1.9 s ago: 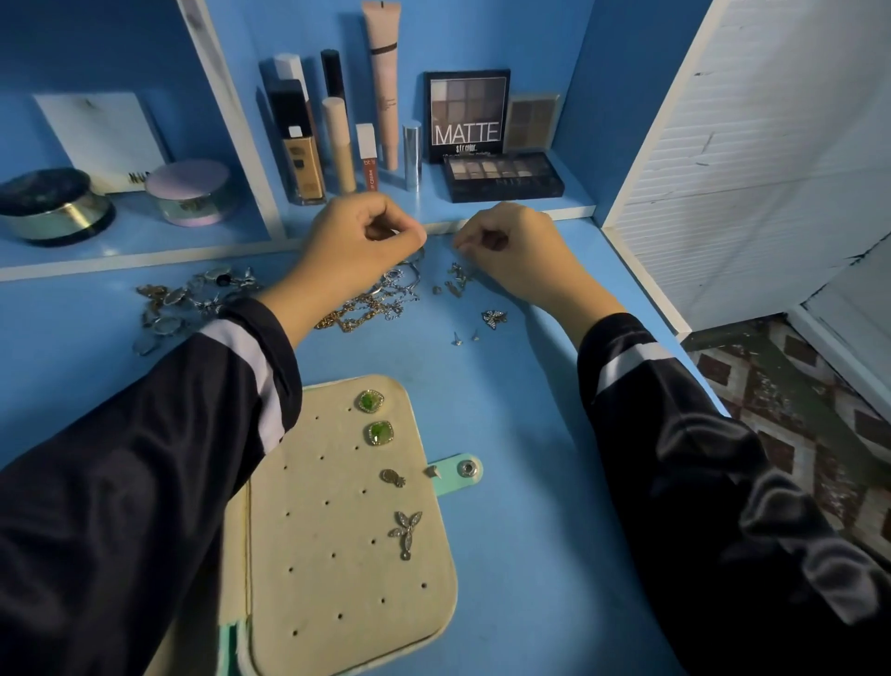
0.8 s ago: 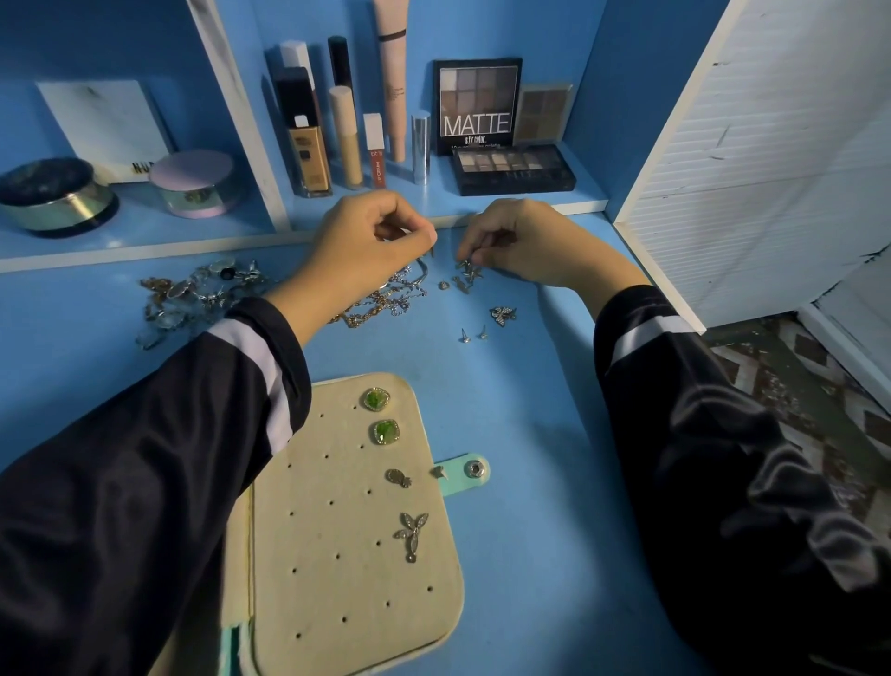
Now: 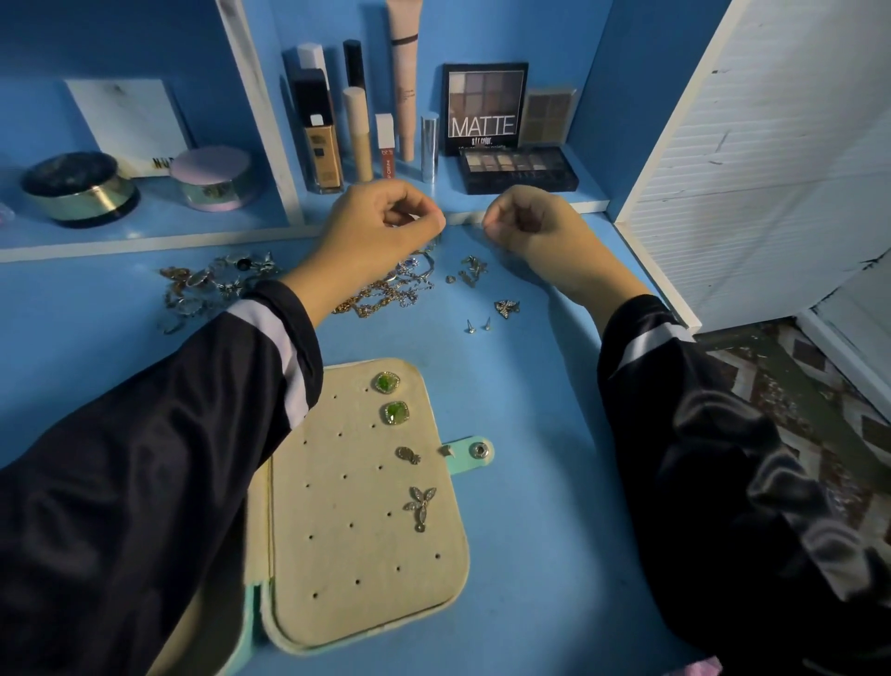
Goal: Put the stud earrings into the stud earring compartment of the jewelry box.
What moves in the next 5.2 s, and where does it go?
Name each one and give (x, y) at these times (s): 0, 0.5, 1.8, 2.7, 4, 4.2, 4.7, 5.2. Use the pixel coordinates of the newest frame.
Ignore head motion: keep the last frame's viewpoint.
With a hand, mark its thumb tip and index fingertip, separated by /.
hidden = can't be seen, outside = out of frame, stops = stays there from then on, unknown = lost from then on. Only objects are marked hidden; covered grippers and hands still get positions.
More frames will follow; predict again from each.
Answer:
beige perforated earring panel: (365, 502) (365, 502) (365, 502) (365, 502) (364, 460) (358, 455) (329, 455) (277, 456)
butterfly stud earring: (440, 236) (408, 265) (372, 541) (383, 558) (398, 562) (395, 564) (353, 590) (257, 591)
left hand: (441, 219)/(441, 216) (405, 247)/(403, 247) (363, 521)/(362, 517) (372, 540)/(371, 536) (384, 551)/(388, 545) (377, 554)/(386, 550) (365, 613)/(362, 549) (269, 624)/(239, 553)
right hand: (493, 231)/(489, 231) (463, 268)/(451, 268) (484, 500)/(466, 512) (486, 510)/(458, 525) (471, 513)/(447, 517) (468, 514)/(445, 523) (444, 522)/(421, 514) (345, 555)/(315, 546)

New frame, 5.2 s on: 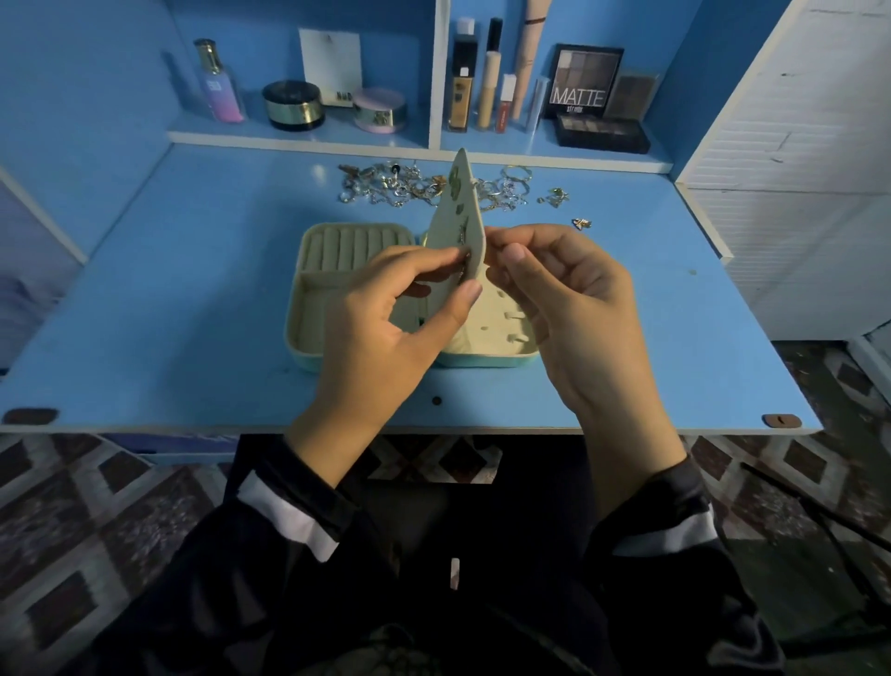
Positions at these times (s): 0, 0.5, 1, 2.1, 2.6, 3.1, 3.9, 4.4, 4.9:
beige perforated earring panel: (459, 230) (440, 229) stops
left hand: (466, 282)/(453, 250) (442, 279)/(430, 247) (444, 279)/(430, 241) (441, 280)/(430, 243) (442, 281)/(430, 249) (438, 282)/(427, 251) stops
right hand: (509, 254)/(496, 244) (482, 260)/(474, 252) (473, 265)/(470, 259) (465, 262)/(461, 254) (466, 255)/(459, 256) (457, 269)/(456, 257) stops

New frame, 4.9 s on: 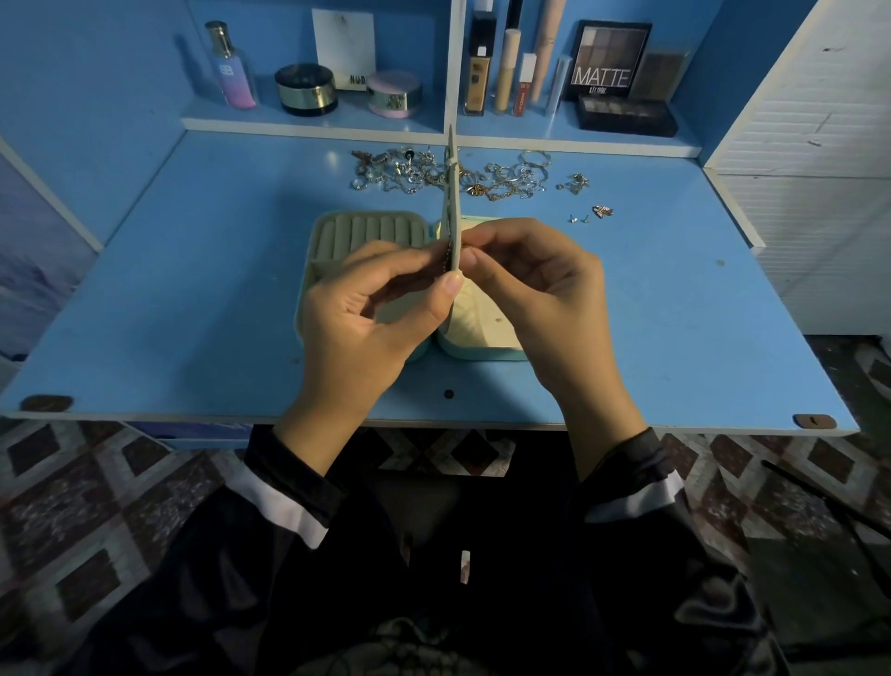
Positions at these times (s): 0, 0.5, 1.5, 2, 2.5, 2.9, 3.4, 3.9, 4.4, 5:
beige perforated earring panel: (452, 216) (450, 220) (501, 257) (504, 281) stops
butterfly stud earring: hidden hidden (520, 279) (535, 314) (532, 326) stops
left hand: (448, 275)/(437, 241) (449, 271)/(437, 238) (503, 254)/(501, 193) (510, 281)/(512, 227) (509, 290)/(511, 232) (533, 204)/(534, 202) (557, 179)/(559, 174) (561, 183)/(563, 183) (561, 168)/(564, 167) (559, 168)/(565, 164)
right hand: (466, 258)/(465, 244) (483, 241)/(482, 206) (557, 232)/(540, 209) (550, 277)/(538, 252) (548, 296)/(545, 268) (606, 233)/(600, 225) (613, 185)/(609, 180) (597, 179)/(591, 171) (594, 181)/(584, 175) (601, 178)/(598, 172)

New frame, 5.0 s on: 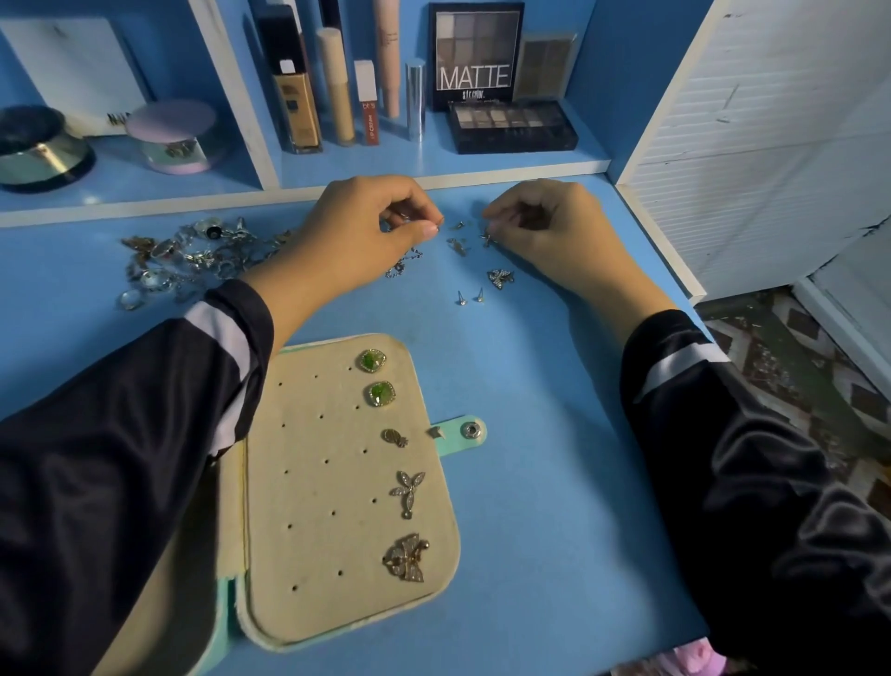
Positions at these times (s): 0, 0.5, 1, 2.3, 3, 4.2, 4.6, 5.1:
beige perforated earring panel: (348, 486) (348, 486) (348, 486) (348, 486) (348, 486) (349, 467) (347, 469) (331, 464)
small square stud earring: (440, 226) hidden hidden (321, 352) (324, 363) (336, 351) (333, 348) hidden
left hand: (433, 225)/(438, 220) (433, 220)/(431, 216) (425, 220)/(433, 215) (313, 346)/(327, 347) (319, 355)/(332, 354) (330, 350)/(336, 336) (328, 341)/(333, 323) (306, 342)/(322, 275)
right hand: (493, 226)/(487, 219) (475, 234)/(466, 226) (479, 229)/(470, 230) (402, 333)/(394, 338) (394, 320)/(391, 324) (387, 317)/(384, 317) (389, 316)/(385, 312) (407, 256)/(403, 263)

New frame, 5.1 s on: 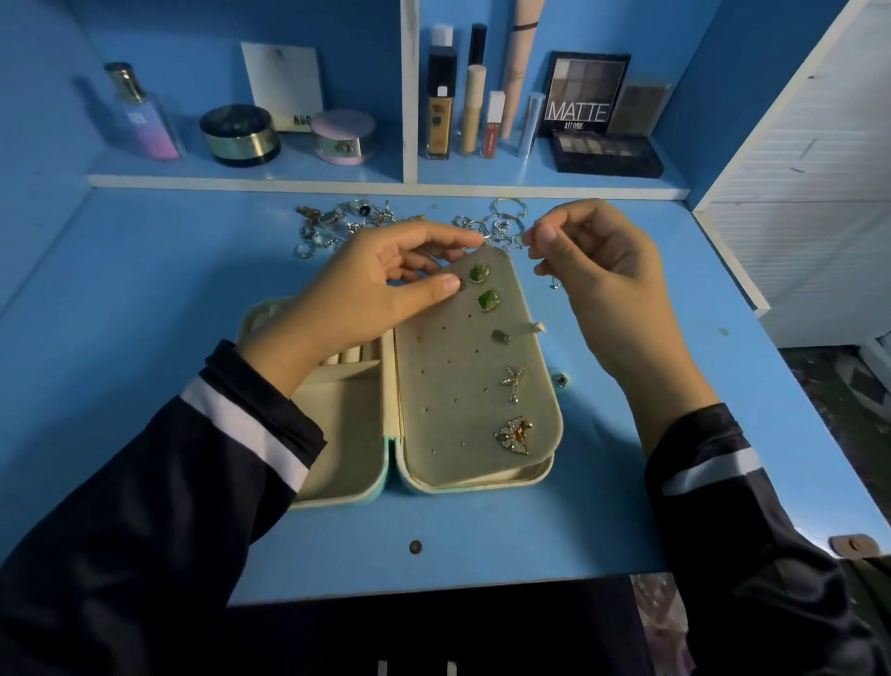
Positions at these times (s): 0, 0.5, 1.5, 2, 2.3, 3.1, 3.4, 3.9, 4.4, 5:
beige perforated earring panel: (473, 368) (445, 354) (426, 355) stops
left hand: (454, 287)/(482, 236) (430, 267)/(449, 209) (414, 258)/(422, 193) (411, 259)/(414, 199) (410, 258)/(412, 198) (408, 260)/(410, 200) (408, 259)/(407, 199) (406, 263)/(402, 201) stops
right hand: (540, 232)/(537, 236) (484, 245)/(486, 232) (452, 261)/(453, 248) (435, 274)/(433, 261) (436, 277)/(427, 263) (429, 272)/(425, 258) (427, 270)/(421, 253) (422, 271)/(424, 259) (423, 267)/(416, 260) (423, 268)/(416, 265)

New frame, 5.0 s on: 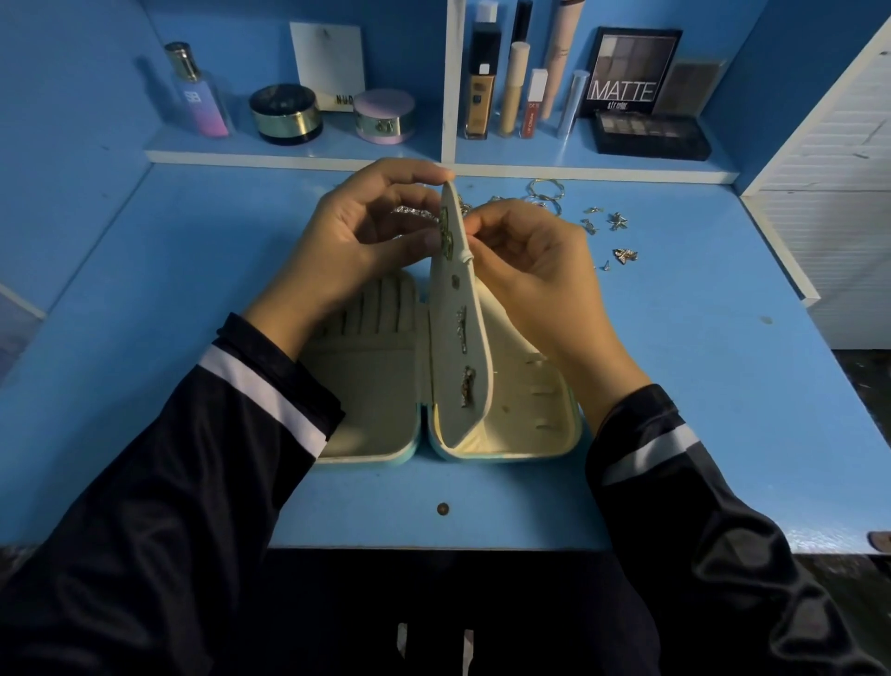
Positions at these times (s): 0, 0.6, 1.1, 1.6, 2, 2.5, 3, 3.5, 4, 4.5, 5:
beige perforated earring panel: (458, 319) (459, 318) (478, 328) (508, 354) (503, 368) stops
small oblong stud earring: (588, 226) (588, 226) (588, 226) (588, 226) (588, 226) (588, 226) (588, 226) (593, 227) (591, 228) (549, 225) (498, 278)
left hand: (446, 236)/(441, 173) (444, 234)/(446, 172) (464, 236)/(472, 179) (498, 267)/(534, 231) (502, 286)/(528, 263) (530, 261)/(543, 263) (578, 219)/(583, 216) (589, 222)/(598, 224) (590, 221)/(594, 226) (541, 215)/(549, 214) (490, 277)/(496, 278)
right hand: (460, 242)/(454, 238) (472, 238)/(467, 222) (508, 230)/(494, 191) (560, 284)/(540, 248) (565, 317)/(542, 284) (598, 285)/(589, 271) (645, 219)/(634, 218) (610, 207)/(607, 205) (616, 205)/(608, 209) (607, 214)/(596, 215) (570, 282)/(565, 284)

